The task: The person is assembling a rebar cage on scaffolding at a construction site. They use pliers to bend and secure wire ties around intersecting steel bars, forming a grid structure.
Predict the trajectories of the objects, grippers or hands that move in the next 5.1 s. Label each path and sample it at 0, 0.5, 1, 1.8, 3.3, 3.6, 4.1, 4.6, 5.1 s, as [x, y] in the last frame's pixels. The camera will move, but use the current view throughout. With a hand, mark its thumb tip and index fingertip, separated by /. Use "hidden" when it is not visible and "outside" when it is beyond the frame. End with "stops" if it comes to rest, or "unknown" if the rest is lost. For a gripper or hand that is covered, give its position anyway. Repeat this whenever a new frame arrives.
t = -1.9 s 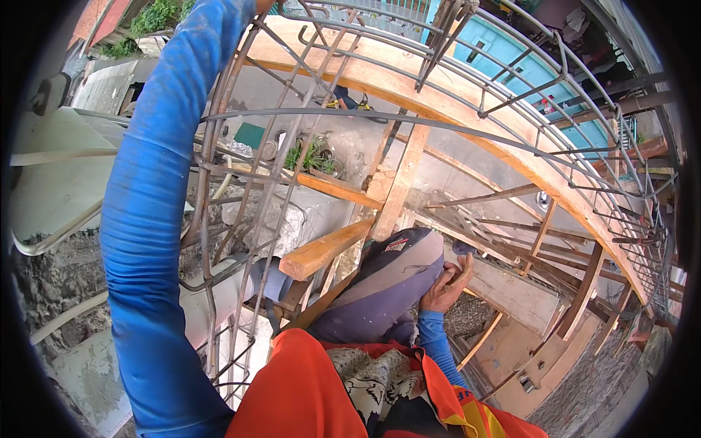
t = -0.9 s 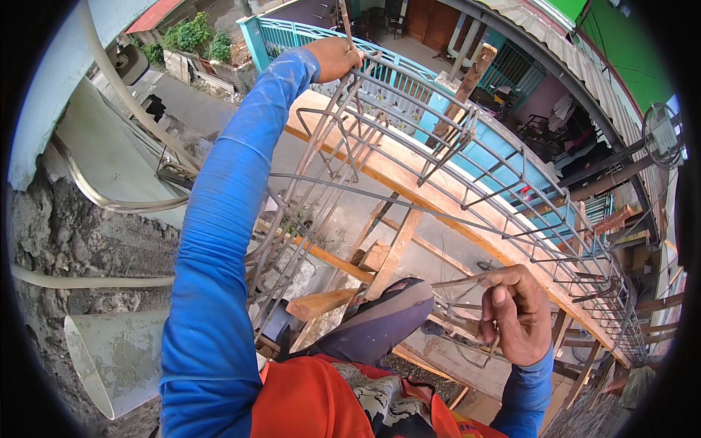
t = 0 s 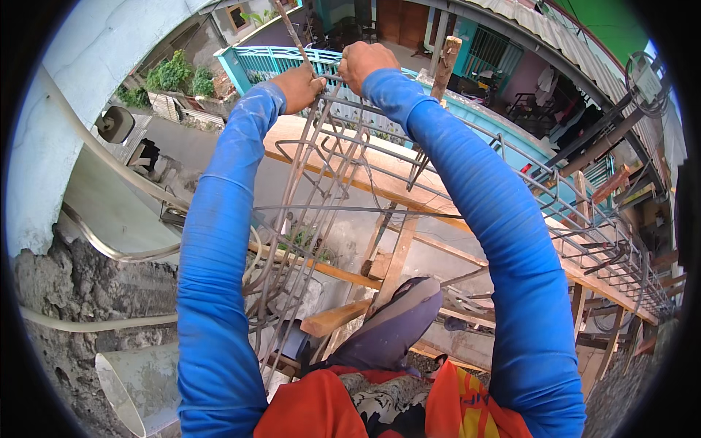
thin tie wire: [358, 115] [359, 116] [373, 110] [330, 79] hidden hidden [328, 77] [333, 80] [326, 86]
left hand: [323, 80]/[306, 83] [324, 75]/[314, 69] [324, 78]/[312, 74] [332, 79]/[317, 87] [328, 77]/[321, 81] [332, 78]/[323, 75] [331, 78]/[325, 88] stops
right hand: [344, 65]/[350, 65] [329, 64]/[335, 65] [330, 72]/[334, 70] [333, 78]/[334, 74] [322, 118]/[329, 59] [320, 112]/[334, 54] [336, 90]/[332, 49] [351, 82]/[337, 60] [332, 107]/[321, 65]

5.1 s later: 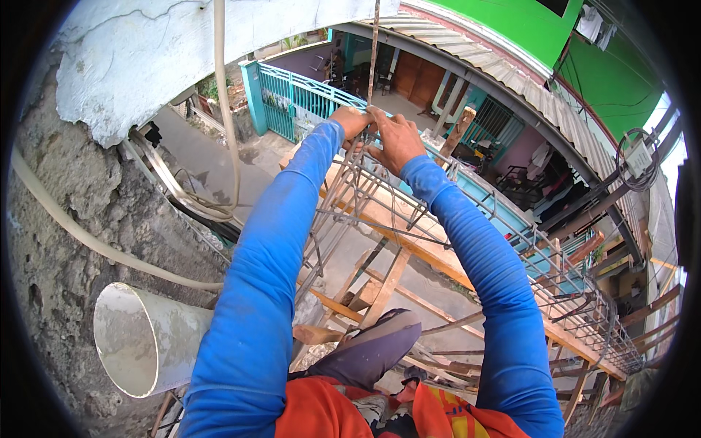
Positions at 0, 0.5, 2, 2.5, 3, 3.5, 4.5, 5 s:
left hand: [374, 115]/[367, 128] [368, 116]/[368, 124] [366, 140]/[363, 130] [362, 140]/[363, 133] [370, 128]/[367, 125] [372, 127]/[365, 128] [362, 121]/[364, 123] [372, 111]/[363, 129]
right hand: [370, 145]/[372, 108] [365, 143]/[367, 113] [382, 140]/[384, 115] [391, 123]/[386, 104] [381, 129]/[383, 112] [386, 144]/[389, 132] [381, 138]/[386, 137] [385, 121]/[385, 131]

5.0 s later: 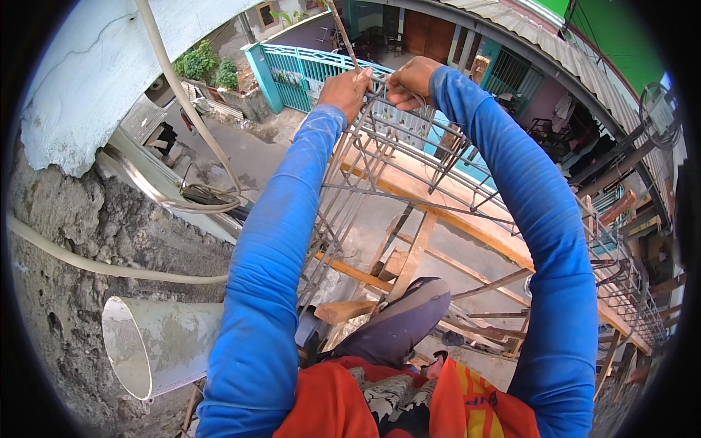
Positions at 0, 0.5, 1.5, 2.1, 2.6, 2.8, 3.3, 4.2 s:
pliers with dark handles and red collars: [605, 286] [605, 286] [605, 286] [605, 286] [605, 286] hidden hidden [534, 160]
left hand: [373, 69]/[367, 90] [372, 65]/[365, 84] [350, 62]/[339, 77] [335, 65]/[328, 77] [311, 76]/[313, 85] [319, 77]/[320, 94] [360, 86]/[355, 102] [362, 96]/[358, 114]
right hand: [389, 77]/[391, 88] [454, 87]/[458, 87] [634, 263]/[641, 262] [619, 254]/[615, 266] [621, 270]/[614, 283] [621, 268]/[614, 276] [637, 277]/[629, 291] [562, 216]/[538, 176]

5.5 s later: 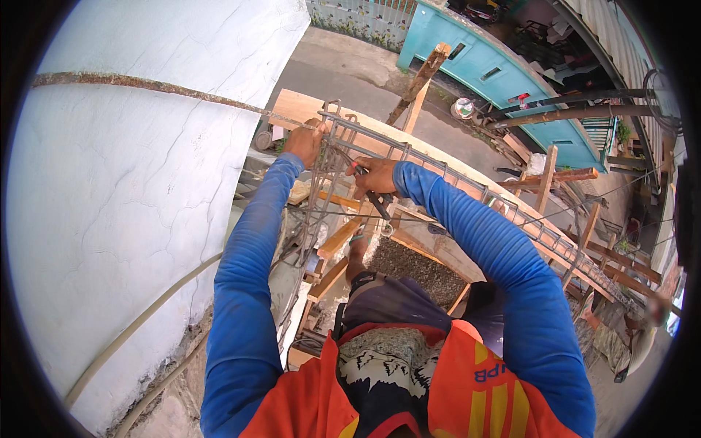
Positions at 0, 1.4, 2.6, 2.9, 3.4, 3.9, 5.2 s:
pliers with dark handles and red collars: [359, 177] [353, 177] [346, 167] [328, 181] [361, 168] [343, 174] [352, 163]
left hand: [323, 125]/[321, 129] [323, 122]/[322, 127] [321, 124]/[322, 128] [323, 123]/[322, 127] [323, 120]/[322, 122] [322, 125]/[322, 126] [273, 106]/[297, 103]
right hand: [358, 181]/[352, 174] [346, 192]/[353, 184] [350, 191]/[366, 188] [334, 189]/[324, 207] [368, 192]/[393, 180] [339, 207]/[357, 204] [368, 191]/[384, 169]

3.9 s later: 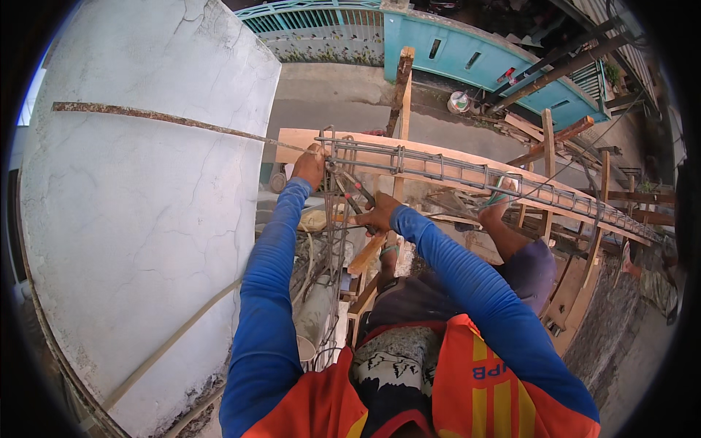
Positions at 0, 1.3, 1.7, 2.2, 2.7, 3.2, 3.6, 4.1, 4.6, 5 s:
pliers with dark handles and red collars: [352, 191] [358, 178] [350, 183] [346, 182] [341, 181] [342, 179] [344, 191] [354, 171] [349, 189] [358, 162]
left hand: [322, 151]/[322, 152] [271, 143]/[292, 136] [272, 132]/[297, 137] [277, 135]/[300, 143] [277, 133]/[298, 142] [284, 132]/[303, 143] [288, 138]/[304, 149] [282, 134]/[302, 145] [291, 141]/[304, 151] [296, 120]/[305, 141]
right hand: [353, 219]/[369, 213] [376, 199]/[385, 175] [357, 208]/[372, 197] [354, 205]/[362, 196] [351, 207]/[356, 201] [348, 194]/[354, 198] [345, 204]/[340, 219] [367, 185]/[380, 172] [350, 219]/[356, 218] [384, 166]/[385, 152]

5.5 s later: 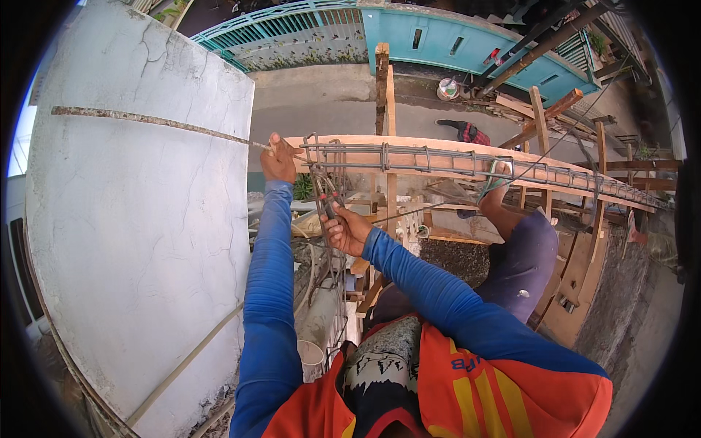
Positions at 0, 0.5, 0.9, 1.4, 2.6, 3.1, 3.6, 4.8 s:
pliers with dark handles and red collars: [326, 194] [348, 174] [330, 195] [336, 190] [339, 202] [357, 181] [337, 199] [347, 201]
left hand: [274, 134]/[287, 151] [276, 135]/[289, 151] [277, 133]/[288, 150] [288, 144]/[283, 152] [333, 173]/[335, 181] [339, 161]/[336, 179] [290, 195]/[295, 202] [329, 162]/[338, 175]
right hand: [331, 206]/[324, 226] [362, 188]/[371, 163] [344, 200]/[324, 218] [335, 209]/[342, 214] [354, 198]/[350, 217] [354, 195]/[372, 180] [359, 216]/[345, 219] [364, 200]/[359, 214]

